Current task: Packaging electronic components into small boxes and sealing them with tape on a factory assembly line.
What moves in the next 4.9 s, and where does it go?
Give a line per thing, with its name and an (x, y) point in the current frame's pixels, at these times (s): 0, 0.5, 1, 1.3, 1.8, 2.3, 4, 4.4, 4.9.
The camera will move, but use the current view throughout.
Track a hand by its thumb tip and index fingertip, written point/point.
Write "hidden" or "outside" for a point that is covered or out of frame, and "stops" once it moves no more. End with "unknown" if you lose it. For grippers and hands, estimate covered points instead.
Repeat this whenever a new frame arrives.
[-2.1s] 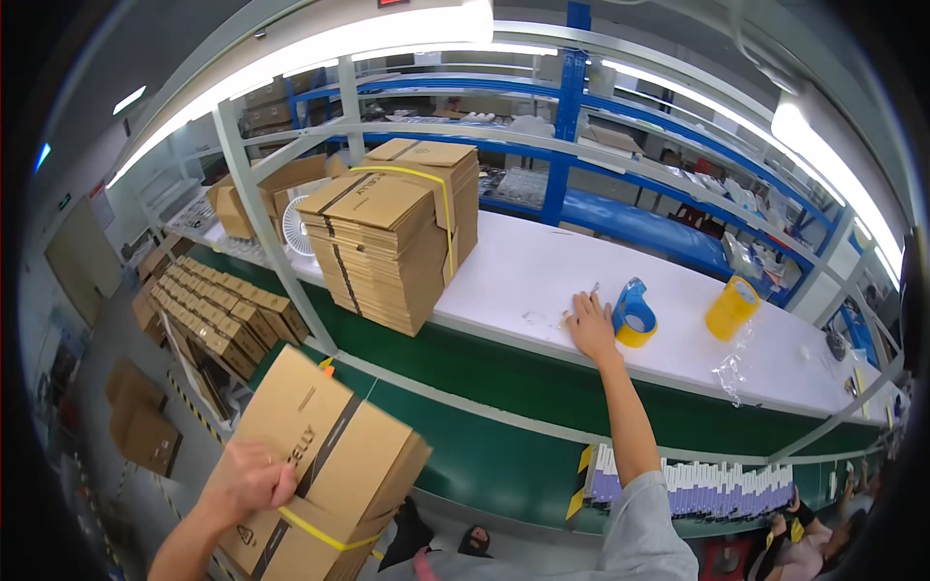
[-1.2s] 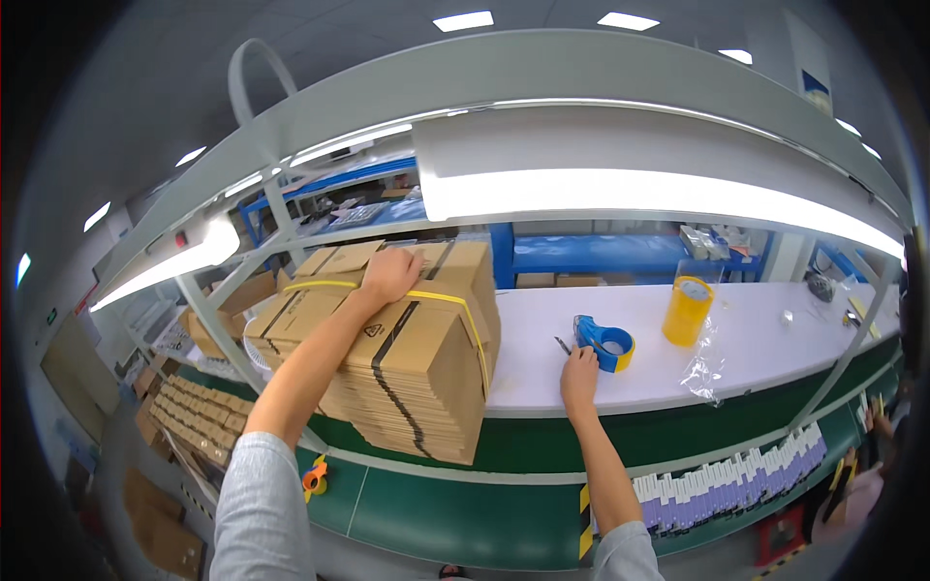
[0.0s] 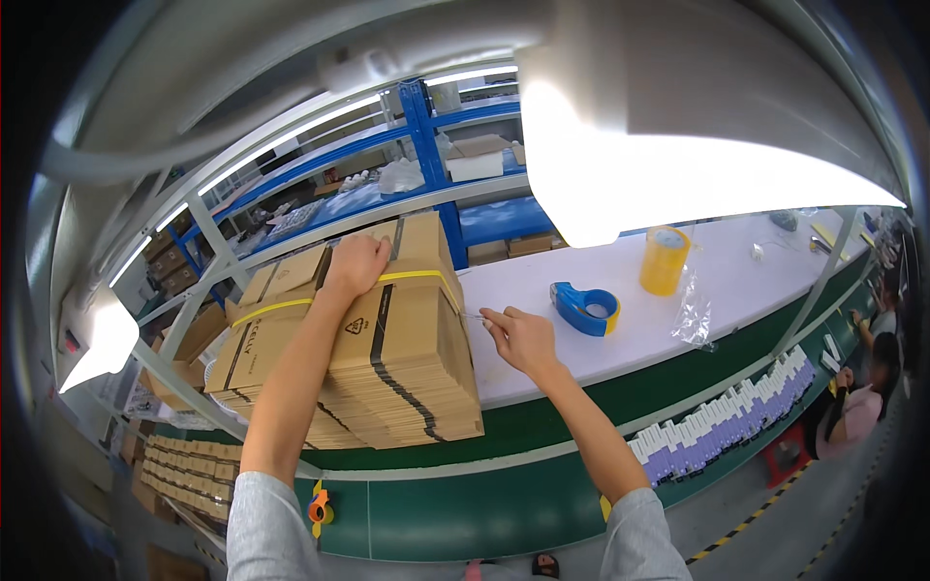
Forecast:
yellow plastic strap: (433, 275) (433, 275) (433, 275) (433, 275) (364, 279) hidden (387, 276) (395, 275) (377, 275)
small metal cutter: (481, 318) (483, 300) (467, 298) (539, 287) (509, 317) (479, 326) (474, 311) (474, 307) (514, 318)
left hand: (386, 240)/(374, 260) (387, 240)/(375, 258) (387, 239)/(367, 259) (412, 234)/(390, 221) (449, 291)/(447, 285) (454, 297)/(450, 285) (458, 293)/(458, 283) (476, 290)/(476, 284) (476, 242)/(464, 239)
right hand: (493, 322)/(487, 311) (493, 303)/(488, 295) (482, 302)/(483, 293) (552, 289)/(557, 293) (519, 326)/(525, 332) (485, 327)/(484, 339) (478, 313)/(481, 330) (526, 285)/(534, 295) (522, 332)/(517, 318)

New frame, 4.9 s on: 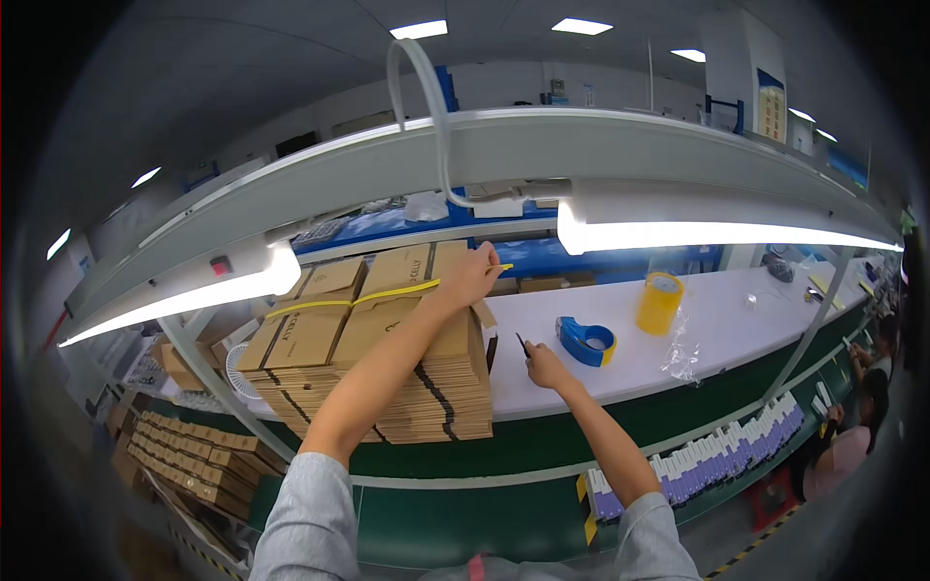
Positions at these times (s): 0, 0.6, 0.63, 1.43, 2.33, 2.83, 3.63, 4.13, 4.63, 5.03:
yellow plastic strap: (424, 286) (309, 349) (330, 418) (387, 434) stops
small stack of flat cartons: hidden hidden hidden (419, 327) (474, 448) outside outside (456, 558) (425, 539) (406, 524)
cardboard strip: (392, 293) (392, 293) (392, 293) (395, 290) (563, 372) outside outside (593, 570) outside outside
left hand: (499, 273)/(490, 269) (331, 391)/(317, 365) (345, 406)/(332, 376) (459, 459)/(423, 414) (365, 467)/(354, 448) (409, 576)/outside (342, 572)/(331, 570) (427, 555)/(427, 554) (396, 535)/(393, 534) (345, 525)/(335, 523)
right hand: (528, 358)/(525, 346) (463, 300)/(469, 283) (458, 303)/(468, 283) (472, 285)/(463, 296) (597, 448)/(593, 433) outside outside (497, 574)/(495, 571) (452, 546)/(450, 544) (437, 545)/(447, 530)

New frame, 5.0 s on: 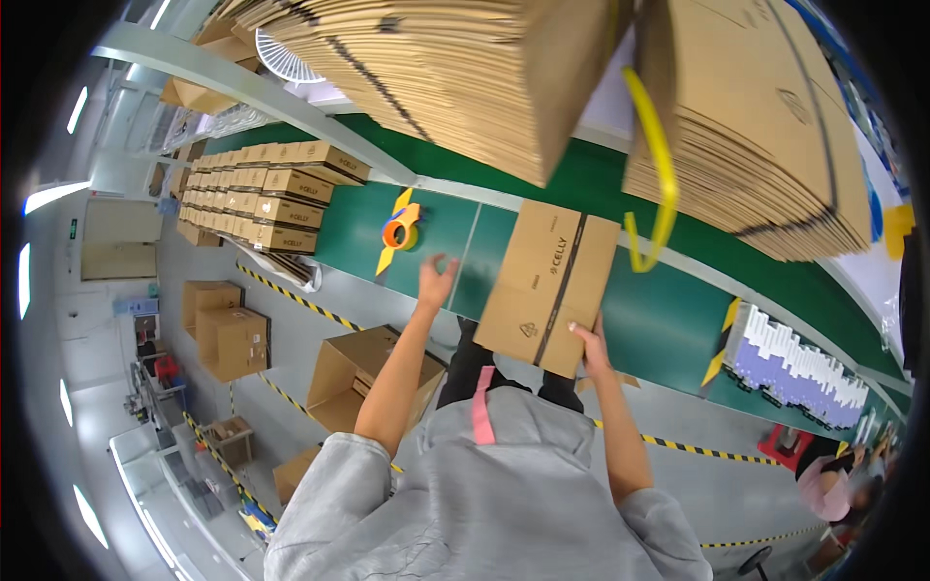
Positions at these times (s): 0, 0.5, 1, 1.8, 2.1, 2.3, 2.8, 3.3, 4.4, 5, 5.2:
small stack of flat cartons: (548, 288) (495, 258) (456, 213) stops
orange and blue tape dispenser: (401, 229) (404, 234) (384, 268) (581, 385) (580, 354) (585, 325) (625, 294) (660, 295) (644, 337) (626, 349) (659, 337)
small cardboard box: hidden hidden hidden (462, 216) (504, 261) (544, 270) (599, 285) (608, 309) (593, 312) (582, 326) (580, 331)
left hand: (456, 261)/(440, 253) (413, 255)/(400, 230) (391, 289)/(398, 264) (487, 291)/(467, 260) (456, 297)/(433, 290) (475, 299)/(478, 302) (569, 329)/(575, 297) (561, 360)/(570, 328) (569, 288)/(547, 279) (562, 301)/(541, 286) (567, 292)/(551, 285)
right hand: (573, 326)/(587, 302) (520, 306)/(540, 285) (484, 251)/(514, 238) (604, 375)/(590, 384) (606, 349)/(587, 350) (583, 322)/(581, 319) (614, 288)/(623, 294) (646, 293)/(659, 297) (632, 355)/(653, 343) (600, 347)/(622, 344) (651, 332)/(656, 330)

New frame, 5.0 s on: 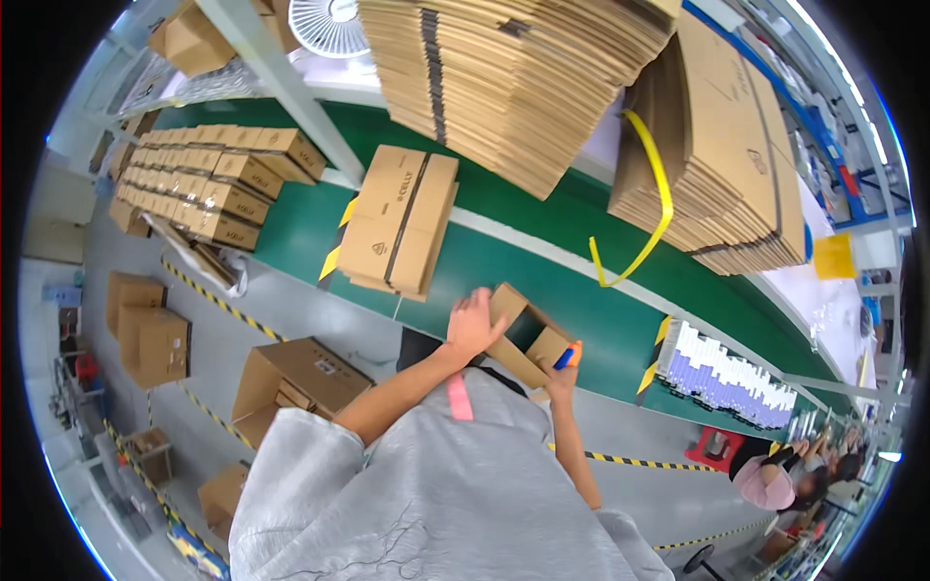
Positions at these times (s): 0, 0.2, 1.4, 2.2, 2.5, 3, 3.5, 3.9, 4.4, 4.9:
orange and blue tape dispenser: (567, 357) (597, 345) (524, 352) (506, 335) (505, 333) (509, 330) (522, 349) (577, 405) (566, 402) (560, 382)
small cardboard box: (523, 337) (522, 341) (519, 338) (501, 340) (501, 338) (506, 334) (511, 335) (513, 340) (509, 340) (496, 340)
left hand: (508, 312)/(487, 298) (509, 305)/(493, 298) (511, 321)/(510, 312) (475, 297)/(460, 264) (476, 307)/(463, 283) (490, 288)/(488, 298) (494, 294)/(490, 285) (491, 295)/(488, 286) (489, 294)/(489, 286) (472, 295)/(479, 314)
right hand: (539, 357)/(558, 354) (587, 342)/(590, 340) (526, 354)/(526, 351) (507, 332)/(517, 347) (506, 330)/(519, 344) (510, 328)/(521, 342) (523, 347)/(531, 364) (576, 406)/(581, 423) (566, 402)/(578, 411) (538, 382)/(542, 391)

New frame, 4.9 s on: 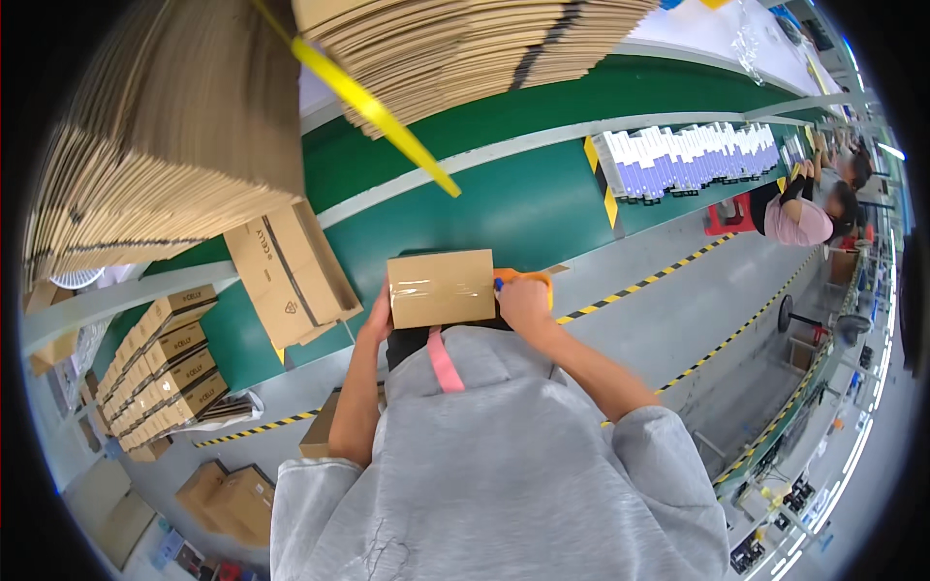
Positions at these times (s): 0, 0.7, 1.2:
orange and blue tape dispenser: (520, 283) (501, 228) (501, 228)
small cardboard box: (442, 288) (414, 285) (420, 266)
left hand: (387, 273)/(410, 277) (459, 282)/(447, 269) (470, 276)/(452, 262)
right hand: (504, 295)/(515, 299) (612, 183)/(653, 169) (611, 179)/(649, 156)

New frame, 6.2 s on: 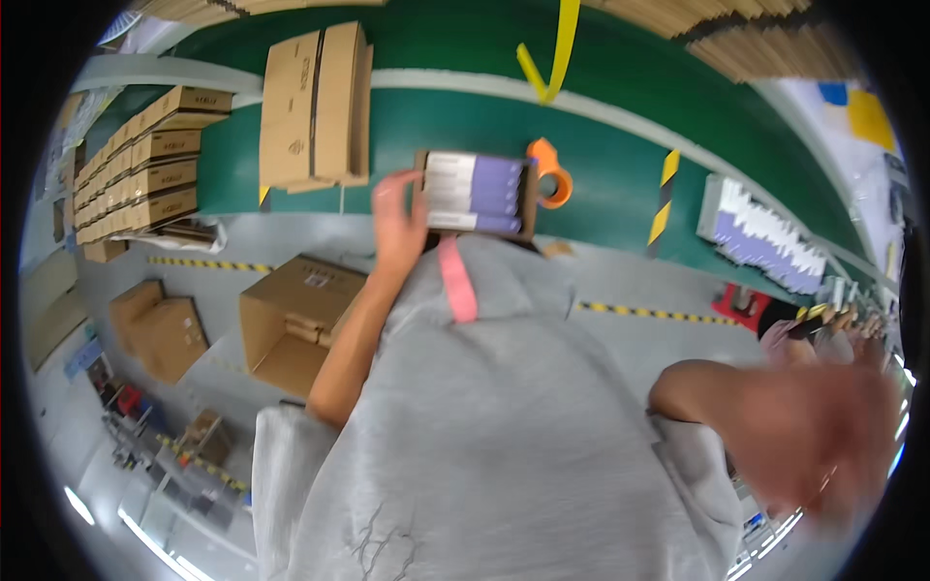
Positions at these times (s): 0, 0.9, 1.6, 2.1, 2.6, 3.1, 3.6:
orange and blue tape dispenser: (548, 174) (548, 174) (548, 174) (548, 174) (530, 173) (505, 217) (492, 213)
small cardboard box: (474, 195) (475, 194) (488, 199) (492, 208) (492, 205) (498, 199) (490, 199)
left hand: (426, 199)/(420, 181) (410, 208)/(413, 211) (454, 206)/(431, 178) (442, 178)/(442, 170) (447, 171)/(447, 171) (472, 193)/(470, 178) (457, 195)/(462, 190)
right hand: (717, 456)/(778, 413) (459, 216)/(441, 201) (498, 202)/(498, 194) (517, 202)/(528, 187) (533, 170)/(541, 190) (503, 220)/(510, 224) (491, 215)/(504, 224)

